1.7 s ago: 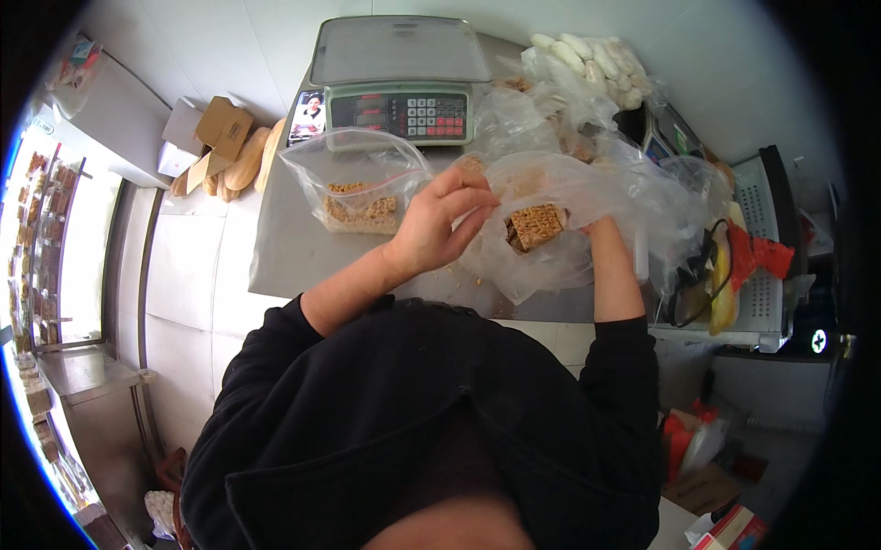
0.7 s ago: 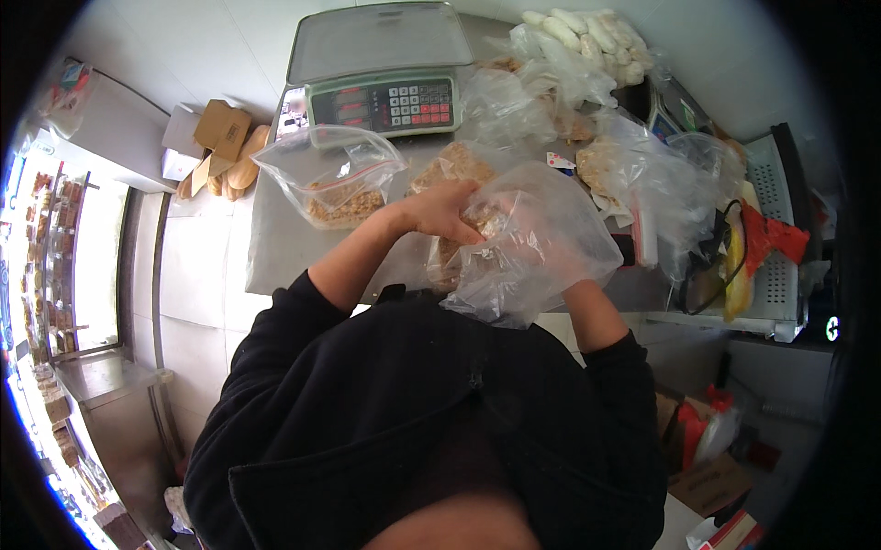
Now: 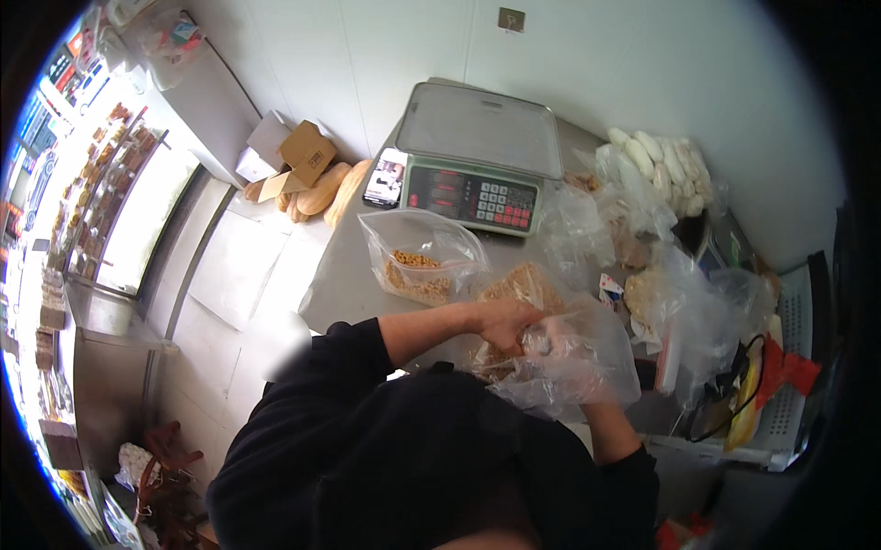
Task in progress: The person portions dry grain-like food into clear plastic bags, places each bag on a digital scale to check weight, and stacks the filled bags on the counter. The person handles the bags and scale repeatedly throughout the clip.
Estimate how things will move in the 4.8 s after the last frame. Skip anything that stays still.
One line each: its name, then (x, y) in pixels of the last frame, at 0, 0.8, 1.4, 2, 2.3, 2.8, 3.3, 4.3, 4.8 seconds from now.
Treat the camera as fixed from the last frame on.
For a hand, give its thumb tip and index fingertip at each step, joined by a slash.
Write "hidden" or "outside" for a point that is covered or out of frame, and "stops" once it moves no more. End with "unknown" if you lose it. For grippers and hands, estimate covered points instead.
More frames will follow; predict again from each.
large clear plastic bag: (562, 355) (561, 357) (568, 353) (585, 338) (578, 344) (584, 344) (591, 336) (590, 340) (590, 350)
left hand: (522, 359)/(542, 330) (525, 361)/(541, 331) (525, 349)/(540, 317) (551, 285)/(551, 276) (526, 267)/(527, 273) (548, 304)/(547, 286) (563, 437)/(576, 434) (575, 399)/(568, 392) (572, 442)/(573, 436)
right hand: (526, 357)/(538, 323) (533, 359)/(549, 325) (561, 339)/(571, 307) (562, 319)/(572, 302) (586, 309)/(591, 294) (609, 369)/(611, 362) (625, 304)/(610, 283) (616, 351)/(606, 319) (624, 375)/(612, 338)

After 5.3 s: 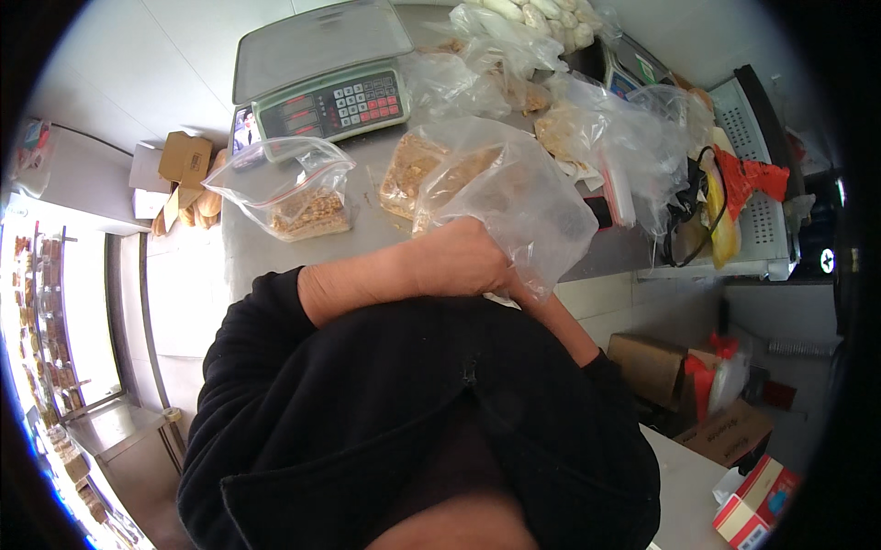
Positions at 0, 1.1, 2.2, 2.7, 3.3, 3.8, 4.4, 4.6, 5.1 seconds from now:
clear zip bag with red seal: (290, 190) (290, 190) (290, 190) (290, 205) (289, 219) (289, 220) (288, 228) (286, 228) (287, 217)
large clear plastic bag: (507, 203) (397, 193) (322, 258) (272, 281) stops
stack of nut brittle slabs: (460, 179) (428, 172) (571, 109) (198, 151) (251, 163) (261, 158) (276, 174) (286, 172) (287, 171)
left hand: (489, 278)/(483, 275) (444, 315)/(458, 302) (387, 234)/(422, 208) (245, 210)/(259, 193) (257, 205)/(256, 200) (263, 206)/(262, 199) (268, 212)/(267, 203) (266, 213)/(265, 204) (258, 211)/(260, 202)
right hand: (474, 248)/(480, 211) (451, 153)/(452, 117) (630, 141)/(619, 98) (307, 115)/(285, 90) (304, 169)/(304, 104) (304, 164)/(304, 111) (322, 190)/(293, 140) (319, 198)/(292, 134) (301, 204)/(292, 146)

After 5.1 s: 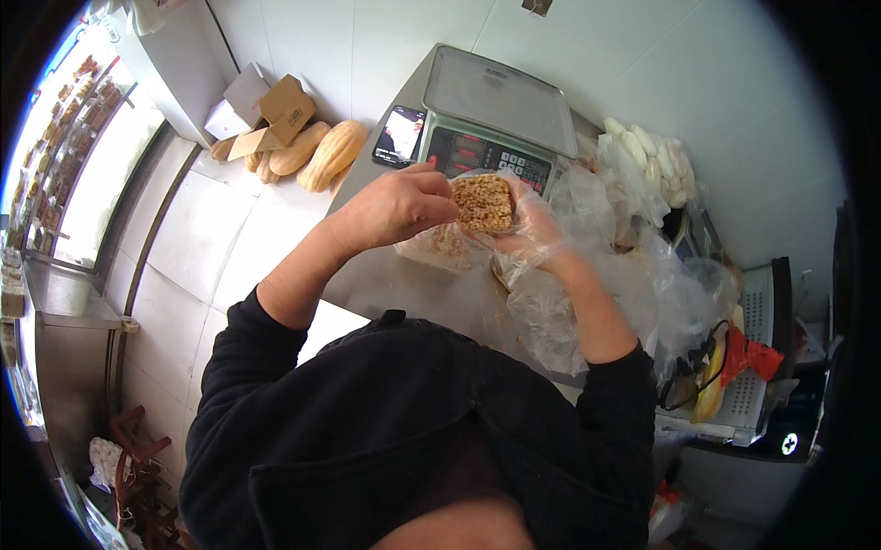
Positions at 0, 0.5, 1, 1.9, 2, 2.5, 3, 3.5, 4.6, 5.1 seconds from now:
clear zip bag with red seal: (447, 239) (443, 244) (447, 230) (460, 210) stops
large clear plastic bag: (551, 316) (551, 316) (551, 316) (551, 316) (551, 316) (588, 303) (591, 295) (625, 307) (605, 304) (565, 296)
stack of nut brittle slabs: (482, 205) (464, 221) (446, 237) (457, 210) (453, 217) stops
left hand: (440, 221)/(453, 216) (442, 228)/(459, 223) (416, 209)/(424, 204) (418, 189)/(426, 177) (422, 192)/(435, 171) (549, 302)/(566, 304) (525, 300)/(544, 298) (563, 283)/(574, 279) (560, 310)/(568, 307) (522, 299)/(543, 254)
right hand: (474, 238)/(485, 184) (442, 232)/(445, 215) (512, 226)/(519, 220) (563, 220)/(559, 197) (645, 294)/(645, 265) (574, 299)/(582, 278) (577, 282)/(579, 265) (593, 308)/(592, 282) (578, 296)/(584, 266) (577, 301)/(585, 270)

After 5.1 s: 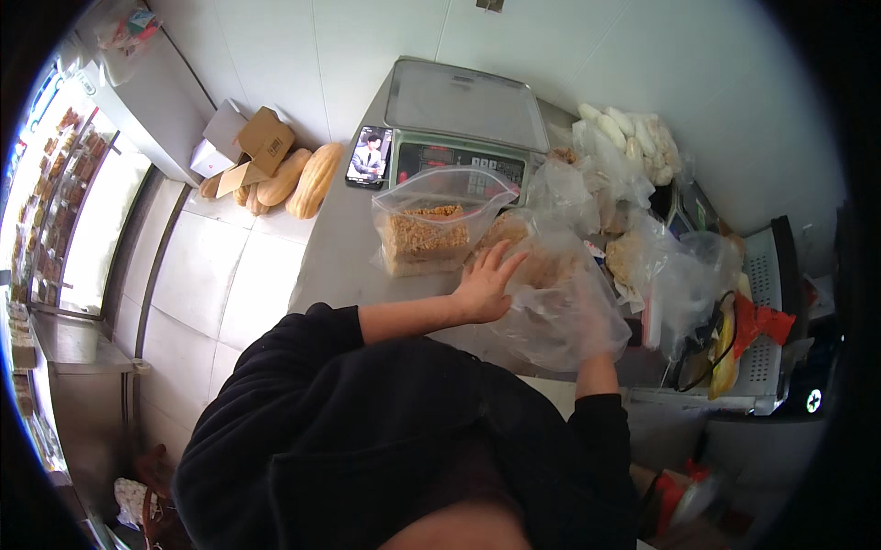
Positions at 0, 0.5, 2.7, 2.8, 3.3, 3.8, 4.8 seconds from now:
large clear plastic bag: (553, 294) (555, 286) (559, 293) (559, 293) (558, 294) (568, 294) (591, 312)
stack of nut brittle slabs: (545, 267) (547, 261) (561, 272) (561, 272) (562, 274) (571, 281) (632, 345)
left hand: (510, 303)/(525, 255) (507, 301)/(520, 260) (504, 297)/(520, 263) (504, 298)/(520, 264) (502, 300)/(521, 268) (510, 300)/(535, 266) (557, 304)/(563, 291)
right hand: (570, 296)/(574, 263) (567, 296)/(573, 263) (576, 280)/(583, 269) (574, 279)/(579, 269) (572, 281)/(582, 272) (581, 286)/(603, 261) (633, 337)/(636, 297)

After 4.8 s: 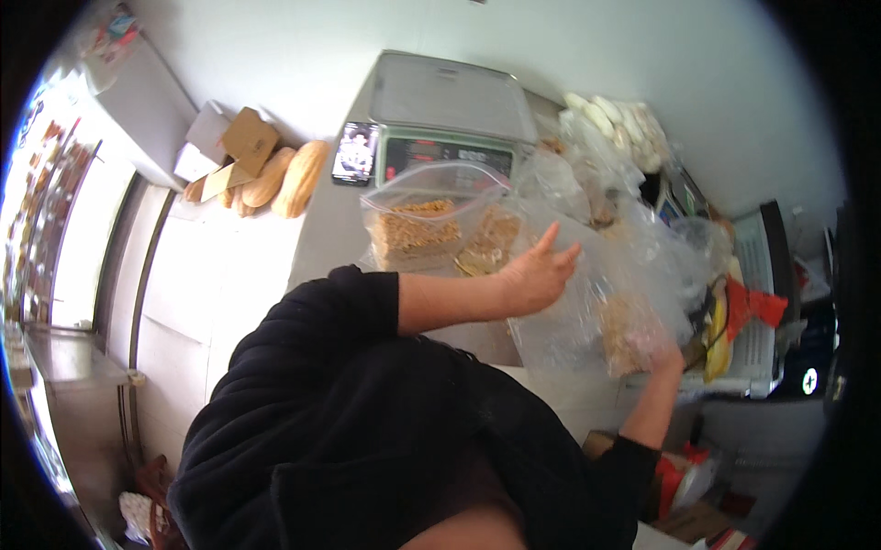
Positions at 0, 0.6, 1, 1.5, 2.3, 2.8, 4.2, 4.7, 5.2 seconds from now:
clear zip bag with red seal: (424, 217) (424, 217) (424, 202) (404, 231) (399, 235) (405, 237) (421, 221) (427, 222) (432, 222)
large clear plastic bag: (585, 302) (524, 307) stops
stack of nut brittle slabs: (628, 334) (730, 371) (697, 194) (436, 156) (421, 177) (418, 207) (407, 198) (408, 186) (411, 183)
left hand: (551, 295)/(556, 282) (415, 235)/(428, 203) (393, 228)/(409, 220) (405, 227)/(413, 222) (398, 218)/(397, 211) (390, 222)/(391, 216) (379, 233)/(389, 228) (405, 240)/(398, 241) (409, 228)/(421, 223)
right hand: (628, 326)/(629, 286) (730, 372)/(745, 353) (699, 222)/(697, 194) (437, 176)/(442, 128) (425, 212)/(431, 164) (443, 228)/(432, 189) (412, 227)/(414, 183) (423, 212)/(424, 180) (432, 208)/(429, 182)

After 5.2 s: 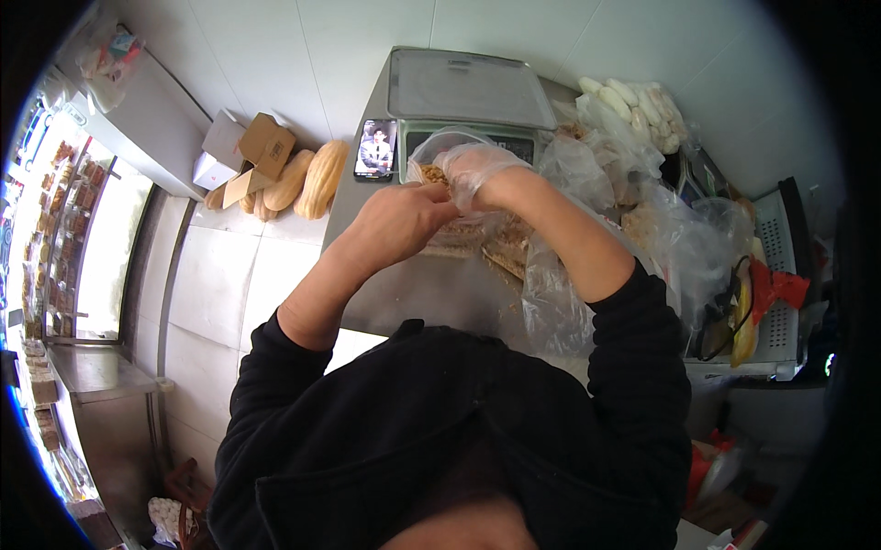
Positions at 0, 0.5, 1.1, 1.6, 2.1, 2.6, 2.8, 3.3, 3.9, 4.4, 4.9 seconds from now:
clear zip bag with red seal: (458, 213) (455, 215) (453, 212) (450, 197) (450, 197) (450, 197) (450, 197) (450, 197) (450, 197) (449, 205) (449, 208)
large clear plastic bag: (557, 296) (557, 296) (557, 296) (603, 283) (594, 288) (578, 278) (577, 281) (573, 282) (560, 274) stops
stack of nut brittle slabs: (435, 176) (434, 172) (446, 176) (456, 179) (456, 179) (456, 179) (456, 179) (456, 179) (456, 179) hidden hidden
thin stack of nut brittle slabs: hidden hidden hidden hidden hidden hidden hidden (621, 282) (732, 339) (464, 146) (446, 175)
left hand: (436, 220)/(448, 215) (434, 218)/(445, 215) (436, 207)/(450, 194) (512, 326)/(518, 320) (511, 350)/(509, 346) (491, 329)/(488, 327) (494, 328)/(489, 326) (501, 329)/(494, 327) (420, 204)/(433, 183) (423, 192)/(433, 184) (422, 191)/(438, 179)
right hand: (457, 200)/(452, 174) (449, 194)/(446, 175) (445, 180)/(447, 152) (713, 346)/(711, 353) (577, 258)/(582, 249) (569, 240)/(573, 234) (582, 244)/(585, 240) (633, 309)/(631, 306) (750, 341)/(748, 333) (483, 134)/(470, 117) (454, 192)/(454, 184)

